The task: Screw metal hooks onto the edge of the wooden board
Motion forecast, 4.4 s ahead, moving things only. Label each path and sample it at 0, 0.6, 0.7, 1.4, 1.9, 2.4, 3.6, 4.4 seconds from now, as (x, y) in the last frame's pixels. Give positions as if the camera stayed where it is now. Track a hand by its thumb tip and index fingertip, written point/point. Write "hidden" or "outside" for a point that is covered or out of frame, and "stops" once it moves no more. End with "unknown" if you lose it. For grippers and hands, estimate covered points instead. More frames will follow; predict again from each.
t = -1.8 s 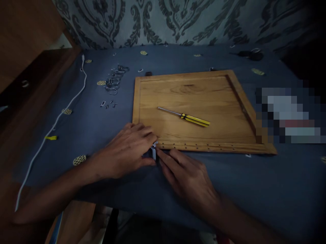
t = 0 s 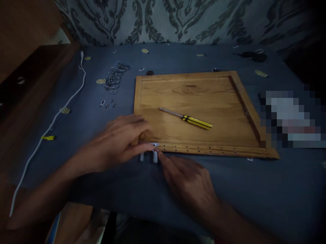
left hand: (152, 146)/(150, 139) (137, 120)/(138, 124) (137, 120)/(138, 124) (137, 120)/(138, 124) (160, 171)/(154, 150) (156, 161)/(151, 149) (155, 160)/(149, 150) (114, 100)/(118, 103)
right hand: (168, 161)/(156, 152) (169, 162)/(155, 151) (169, 162)/(155, 151) (168, 163)/(155, 152) (167, 162)/(155, 151) (167, 161)/(156, 153) (169, 163)/(154, 152) (175, 163)/(155, 152)

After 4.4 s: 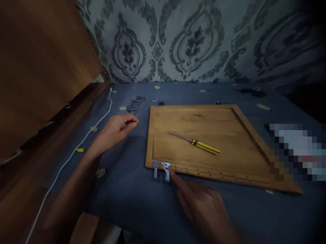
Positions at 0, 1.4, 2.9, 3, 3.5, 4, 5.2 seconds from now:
small metal screw: hidden hidden hidden hidden hidden (129, 126) (165, 161)
left hand: (136, 124)/(138, 126) (124, 128)/(124, 129) (126, 129)/(126, 129) (125, 130)/(125, 129) (121, 127)/(123, 128) (126, 130)/(127, 131) (161, 161)/(166, 163)

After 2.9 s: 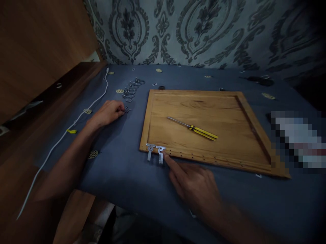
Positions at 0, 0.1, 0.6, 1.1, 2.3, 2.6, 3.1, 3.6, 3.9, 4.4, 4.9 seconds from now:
small metal screw: hidden hidden hidden (126, 110) (160, 145) (160, 146) stops
left hand: (122, 113)/(122, 113) (122, 113)/(122, 113) (117, 110)/(119, 112) (122, 113)/(123, 115) (157, 144)/(162, 146) (159, 147)/(162, 149) (160, 146)/(162, 151) (142, 115)/(142, 116) (110, 102)/(113, 103) (116, 111)/(117, 112) (116, 109)/(118, 110)

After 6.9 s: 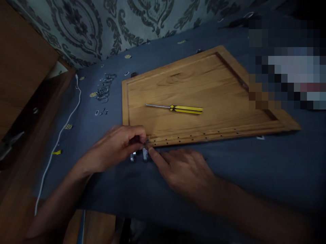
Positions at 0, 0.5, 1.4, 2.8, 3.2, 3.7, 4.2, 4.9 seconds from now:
yellow and black screwdriver: (175, 108) (175, 108) (175, 108) (177, 106) (177, 106) (137, 129) (136, 131) (107, 134)
left hand: (142, 144)/(140, 147) (142, 143)/(136, 147) (149, 161)/(140, 144) (151, 163)/(139, 148) (151, 162)/(138, 150) (151, 163)/(139, 150) (151, 161)/(138, 150) (149, 160)/(142, 146)

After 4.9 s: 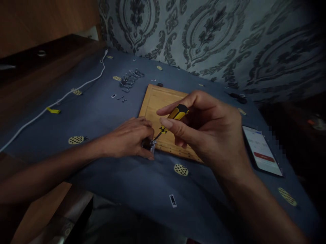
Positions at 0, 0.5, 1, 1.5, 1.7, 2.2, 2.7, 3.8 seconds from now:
yellow and black screwdriver: (170, 122) (174, 124) (176, 123) (177, 123) (176, 123) (176, 123) (177, 124) (176, 126)
right hand: (154, 122)/(176, 120) (161, 122)/(177, 117) (163, 125)/(182, 116) (167, 122)/(185, 115) (168, 123)/(178, 108) (172, 124)/(178, 112) (171, 128)/(174, 115) (168, 122)/(179, 122)

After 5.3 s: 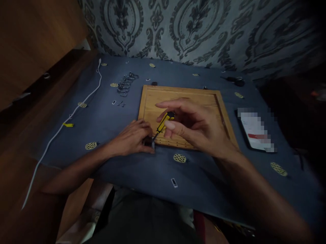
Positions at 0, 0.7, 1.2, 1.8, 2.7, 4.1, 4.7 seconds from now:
yellow and black screwdriver: (163, 125) (161, 129) (170, 126) (168, 127) (164, 129) (171, 128) (172, 129)
left hand: (156, 153)/(150, 140) (155, 153)/(150, 140) (154, 154)/(149, 142) (155, 154)/(148, 141) (154, 153)/(150, 140) (151, 155)/(148, 137) (145, 152)/(143, 139)
right hand: (160, 127)/(157, 114) (156, 131)/(165, 123) (170, 122)/(178, 120) (168, 122)/(178, 120) (156, 134)/(166, 130) (164, 127)/(171, 128) (166, 127)/(174, 129)

